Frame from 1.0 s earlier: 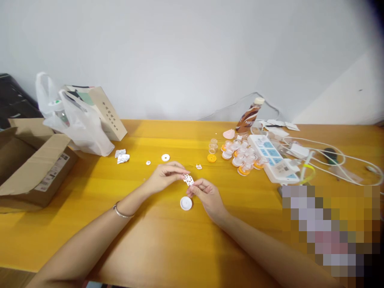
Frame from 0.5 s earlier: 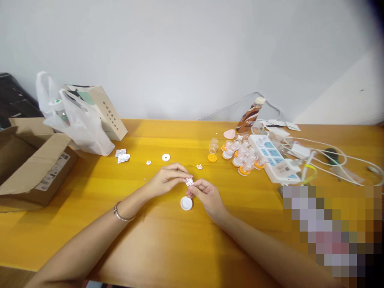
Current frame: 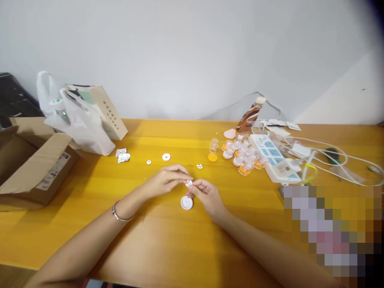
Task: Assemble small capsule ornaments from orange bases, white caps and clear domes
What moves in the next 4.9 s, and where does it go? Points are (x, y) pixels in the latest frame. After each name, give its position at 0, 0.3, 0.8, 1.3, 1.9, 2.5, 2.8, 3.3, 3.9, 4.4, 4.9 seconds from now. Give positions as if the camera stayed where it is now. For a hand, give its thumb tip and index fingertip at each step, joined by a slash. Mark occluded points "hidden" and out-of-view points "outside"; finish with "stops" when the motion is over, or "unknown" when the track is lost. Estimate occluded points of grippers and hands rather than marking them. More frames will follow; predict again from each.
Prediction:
white patterned ornament insert: (189, 183) (190, 182) (188, 182) (190, 181) (181, 170) (182, 172) (190, 180) (190, 181) (190, 181) (190, 174) (190, 176)
orange base with white cap: (187, 202) (187, 202) (187, 202) (187, 202) (187, 202) (190, 191) (192, 184) (192, 185) (193, 186) (193, 181) (193, 181)
left hand: (184, 181)/(193, 180) (188, 181)/(195, 178) (189, 183)/(193, 180) (191, 181)/(191, 179) (180, 167)/(180, 165) (180, 171)/(183, 167) (190, 183)/(192, 178) (189, 184)/(190, 181) (190, 183)/(189, 181) (192, 183)/(189, 173) (192, 184)/(185, 171)
right hand: (189, 187)/(191, 190) (190, 185)/(192, 188) (191, 185)/(192, 188) (192, 184)/(192, 188) (182, 217)/(188, 194) (185, 198)/(187, 188) (188, 192)/(188, 180) (187, 194)/(186, 181) (188, 191)/(187, 179) (190, 188)/(186, 180) (190, 187)/(192, 180)

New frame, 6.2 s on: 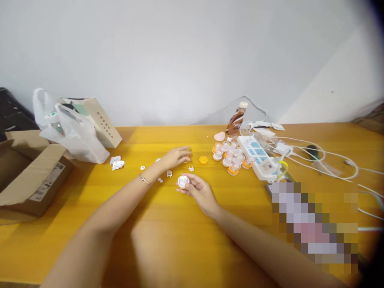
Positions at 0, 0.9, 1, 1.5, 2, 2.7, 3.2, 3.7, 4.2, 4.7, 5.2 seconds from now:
orange base with white cap: (183, 182) (184, 179) (183, 181) (183, 185) (182, 189) (182, 194) (186, 189) stops
clear dome: hidden (175, 169) (177, 169) (181, 177) (181, 184) (180, 189) (184, 185) (183, 180) (183, 184) (185, 182) (186, 180)
left hand: (189, 159)/(192, 156) (177, 171)/(180, 162) (179, 173)/(182, 166) (182, 179)/(186, 175) (179, 183)/(186, 182) (176, 190)/(184, 183) (181, 187)/(193, 178) (182, 181)/(186, 167) (183, 184)/(189, 178) (183, 180)/(187, 164) (184, 178)/(186, 158)
right hand: (186, 183)/(183, 175) (181, 186)/(182, 174) (181, 187)/(181, 174) (180, 190)/(178, 179) (182, 193)/(178, 187) (180, 200)/(176, 190) (182, 194)/(178, 185) (184, 191)/(180, 186) (184, 193)/(180, 189) (186, 191)/(182, 187) (188, 189)/(183, 186)

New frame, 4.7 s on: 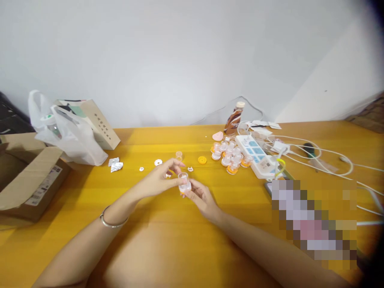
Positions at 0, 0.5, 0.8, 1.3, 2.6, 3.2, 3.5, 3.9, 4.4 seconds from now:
orange base with white cap: (185, 187) (185, 187) (188, 186) (187, 186) (189, 185) (191, 177) (191, 178) (192, 181) (188, 178)
clear dome: (184, 182) (185, 180) (188, 179) (186, 180) (188, 176) (189, 171) (187, 175) (187, 177) (185, 174)
left hand: (182, 180)/(185, 164) (183, 178)/(184, 158) (184, 181)/(188, 165) (185, 180)/(189, 172) (190, 182)/(194, 179) (192, 180)/(193, 170) (194, 183)/(194, 180) (194, 185)/(195, 175) (192, 182)/(191, 180)
right hand: (185, 191)/(181, 188) (187, 189)/(182, 186) (189, 188)/(183, 185) (188, 189)/(183, 187) (193, 185)/(187, 187) (199, 175)/(184, 177) (198, 176)/(186, 177) (197, 174)/(189, 187) (195, 176)/(186, 184)

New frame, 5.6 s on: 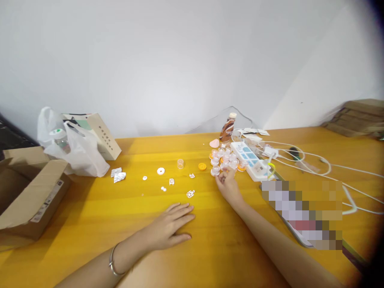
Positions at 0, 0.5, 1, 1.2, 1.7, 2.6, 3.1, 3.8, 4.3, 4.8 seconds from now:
small white gear: (145, 178) (145, 178) (145, 178) (145, 178) (145, 176) (184, 208) (184, 208) hidden hidden hidden
white round cap with center hole: (161, 170) (161, 170) (161, 170) (161, 170) (161, 170) (161, 170) (168, 177) (185, 209) stops
left hand: (188, 239)/(196, 216) (187, 240)/(196, 216) (191, 238)/(197, 214) (183, 219)/(189, 206) (146, 176)/(148, 176) (159, 181)/(161, 173) (168, 182)/(167, 171) (170, 202)/(173, 193) (144, 195)/(142, 194) (152, 193)/(152, 194)
right hand: (216, 175)/(219, 168) (209, 201)/(202, 191) (220, 225)/(212, 207) (221, 225)/(212, 206) (211, 220)/(203, 206) (198, 198)/(194, 196) (198, 200)/(194, 197) (197, 203)/(193, 198) stops

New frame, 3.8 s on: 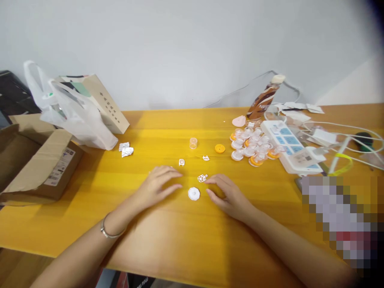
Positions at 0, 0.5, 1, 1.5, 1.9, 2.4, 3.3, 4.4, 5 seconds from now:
left hand: (178, 186)/(182, 176) (151, 173)/(149, 172) (159, 172)/(158, 173) (193, 196)/(193, 200) (194, 202)/(199, 197) (190, 202)/(198, 198) (192, 194)/(195, 193) (185, 200)/(195, 194) (186, 201)/(196, 195)
right hand: (210, 189)/(205, 184) (211, 189)/(206, 185) (209, 189)/(205, 185) (201, 201)/(199, 202) (202, 199)/(200, 203) (203, 198)/(200, 200) (199, 198)/(195, 190) (200, 197)/(196, 193) (202, 198)/(195, 197)

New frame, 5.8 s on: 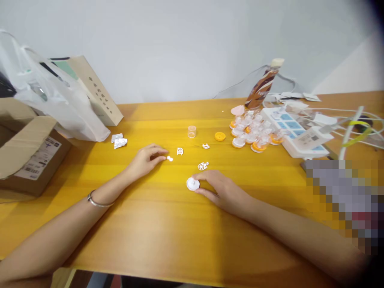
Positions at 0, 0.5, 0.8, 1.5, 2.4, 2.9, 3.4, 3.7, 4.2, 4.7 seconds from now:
tiny white gear: (169, 158) (166, 157) (172, 164) (190, 184) hidden hidden hidden hidden hidden hidden
tiny white gear: (171, 159) (171, 159) (171, 159) (171, 159) (171, 159) (170, 156) (177, 166) (183, 173) (193, 188) (195, 191)
left hand: (166, 157)/(169, 153) (167, 160)/(169, 158) (164, 164)/(166, 162) (186, 188)/(192, 188) (185, 195)/(195, 190) (169, 158)/(172, 156) (169, 164)/(172, 163) (178, 182)/(187, 176) (184, 196)/(193, 192) (186, 198)/(197, 194)
right hand: (199, 189)/(194, 182) (198, 192)/(193, 183) (199, 193)/(194, 184) (199, 195)/(195, 185) (200, 196)/(195, 186) (200, 195)/(196, 186) (200, 195)/(195, 187) (199, 195)/(194, 189) stops

